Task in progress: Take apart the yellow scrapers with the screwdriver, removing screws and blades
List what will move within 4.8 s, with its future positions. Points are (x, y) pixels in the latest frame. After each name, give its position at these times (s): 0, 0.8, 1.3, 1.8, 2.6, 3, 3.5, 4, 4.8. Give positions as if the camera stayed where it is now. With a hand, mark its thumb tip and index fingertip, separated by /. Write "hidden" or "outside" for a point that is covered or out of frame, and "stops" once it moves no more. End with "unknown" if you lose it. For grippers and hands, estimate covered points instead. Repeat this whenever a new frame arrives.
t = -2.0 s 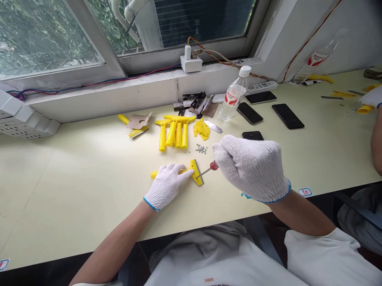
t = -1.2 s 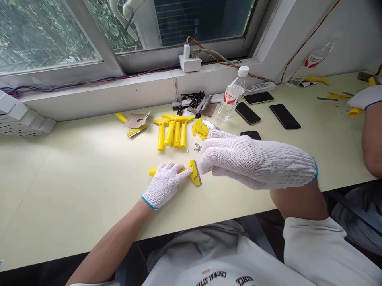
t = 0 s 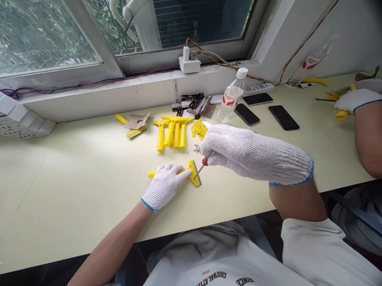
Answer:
red-handled screwdriver: (205, 161) (202, 169) (203, 167) (200, 168) (197, 171) (202, 171) (209, 171) (205, 165) (207, 156)
right hand: (207, 154)/(209, 157) (216, 160)/(210, 170) (203, 156)/(200, 160) (192, 154)/(206, 152) (190, 151)/(202, 156) (211, 168)/(201, 174) (220, 163)/(206, 174) (210, 160)/(205, 165) (202, 157)/(204, 152)

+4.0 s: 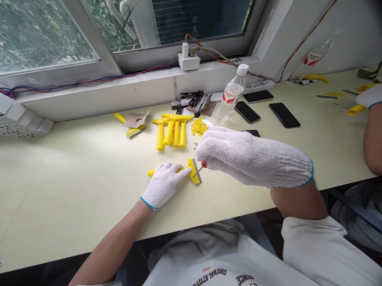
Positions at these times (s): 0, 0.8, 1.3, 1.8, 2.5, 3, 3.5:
red-handled screwdriver: (205, 164) (207, 154) (206, 157) hidden (233, 154) (228, 159) (228, 164)
left hand: (173, 177)/(191, 169) (173, 177)/(191, 169) (173, 177)/(191, 169) (191, 178)/(192, 163) (193, 149)/(197, 150) (192, 145)/(192, 148) unknown
right hand: (210, 158)/(205, 163) (202, 156)/(204, 150) (204, 149)/(207, 145) (220, 129)/(222, 126) (225, 131)/(228, 135) (219, 142)/(224, 146) (218, 141)/(224, 140)

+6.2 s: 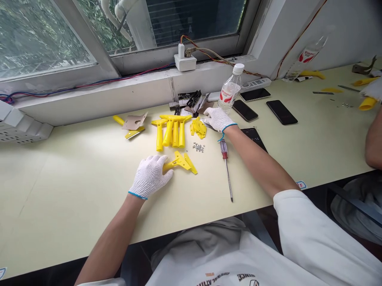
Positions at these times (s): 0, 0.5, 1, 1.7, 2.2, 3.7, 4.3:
yellow scraper: (171, 165) (169, 164) (167, 164) (162, 167) (161, 167) (161, 164) (155, 124)
yellow plastic clamp plate: (191, 164) (191, 164) (187, 163) (196, 147) (205, 137) hidden hidden
left hand: (169, 169)/(168, 159) (180, 175)/(184, 162) (176, 171)/(179, 160) (184, 178)/(189, 171) (192, 176)/(196, 165) (151, 175)/(151, 170) (151, 134)/(152, 133)
right hand: (206, 110)/(207, 111) (194, 159)/(197, 153) (194, 169)/(198, 167) (205, 152)/(209, 156) (213, 142)/(216, 147) unknown

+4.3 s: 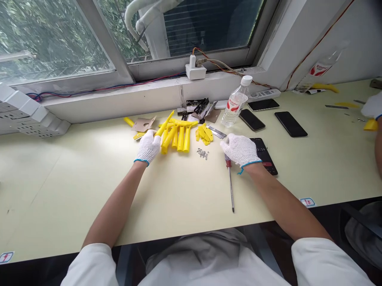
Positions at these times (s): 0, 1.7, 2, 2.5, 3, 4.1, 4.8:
red-handled screwdriver: (229, 169) (229, 169) (229, 169) (229, 169) (229, 171) (226, 152) (195, 144)
yellow scraper: (134, 126) (135, 131) (134, 137) (130, 168) (183, 178) (188, 178) (179, 169)
left hand: (158, 137)/(159, 136) (134, 137)/(136, 129) (135, 142)/(135, 130) (137, 168)/(134, 160) (185, 182)/(183, 178) (190, 182)/(200, 173) (183, 169)/(189, 163)
right hand: (224, 142)/(229, 144) (221, 146)/(228, 138) (221, 146)/(227, 139) (223, 151)/(230, 146) (220, 154)/(228, 161) (231, 138)/(233, 135) (188, 120)/(198, 129)

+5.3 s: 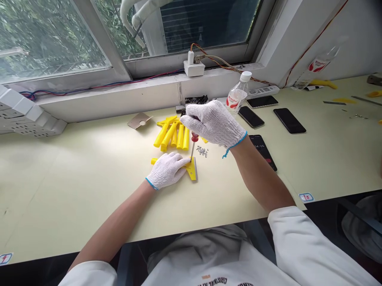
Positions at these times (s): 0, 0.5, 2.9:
right hand: (185, 116)/(194, 126) (189, 123)/(193, 128) (194, 129)/(196, 131)

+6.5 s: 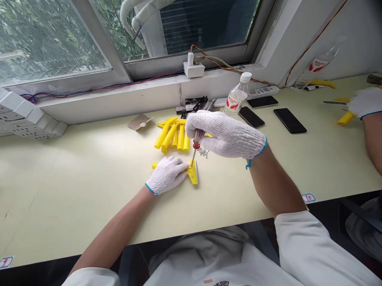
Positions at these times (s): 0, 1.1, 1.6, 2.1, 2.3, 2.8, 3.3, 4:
red-handled screwdriver: (196, 146) (216, 134) (240, 143) (231, 160) stops
yellow scraper: (181, 169) (180, 171) (182, 171) (182, 171) (182, 171) (182, 171) (175, 174) (174, 173)
left hand: (185, 171)/(187, 169) (193, 165)/(191, 166) (200, 151)/(204, 154) (199, 152)/(199, 155) (198, 152)/(200, 151) (188, 165)/(193, 158) (171, 174)/(177, 172) (174, 177)/(177, 167)
right hand: (194, 139)/(192, 139) (207, 111)/(208, 107) (227, 119)/(234, 125) (223, 145)/(224, 144) (222, 146)/(224, 144) (221, 140)/(230, 138) (204, 167)/(196, 167) (211, 159)/(204, 158)

